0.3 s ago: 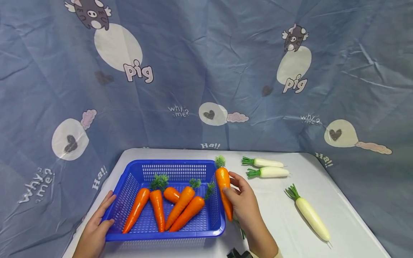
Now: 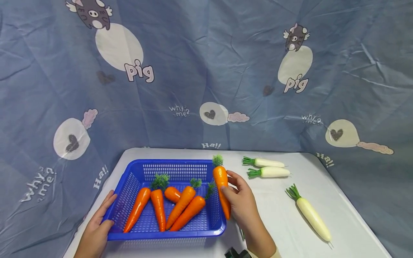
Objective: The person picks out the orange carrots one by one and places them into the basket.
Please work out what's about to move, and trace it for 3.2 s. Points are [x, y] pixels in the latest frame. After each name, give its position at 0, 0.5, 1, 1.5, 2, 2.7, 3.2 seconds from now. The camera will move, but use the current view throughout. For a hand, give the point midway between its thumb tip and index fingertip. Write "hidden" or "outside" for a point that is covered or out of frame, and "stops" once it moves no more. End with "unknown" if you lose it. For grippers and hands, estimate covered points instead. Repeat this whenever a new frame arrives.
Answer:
orange carrot with green top: [222, 188] [217, 190] [211, 191] [203, 193] [196, 196] [188, 200] [155, 227]
right hand: [219, 178] [213, 179] [207, 180] [198, 182] [190, 184] [184, 187] [186, 187]

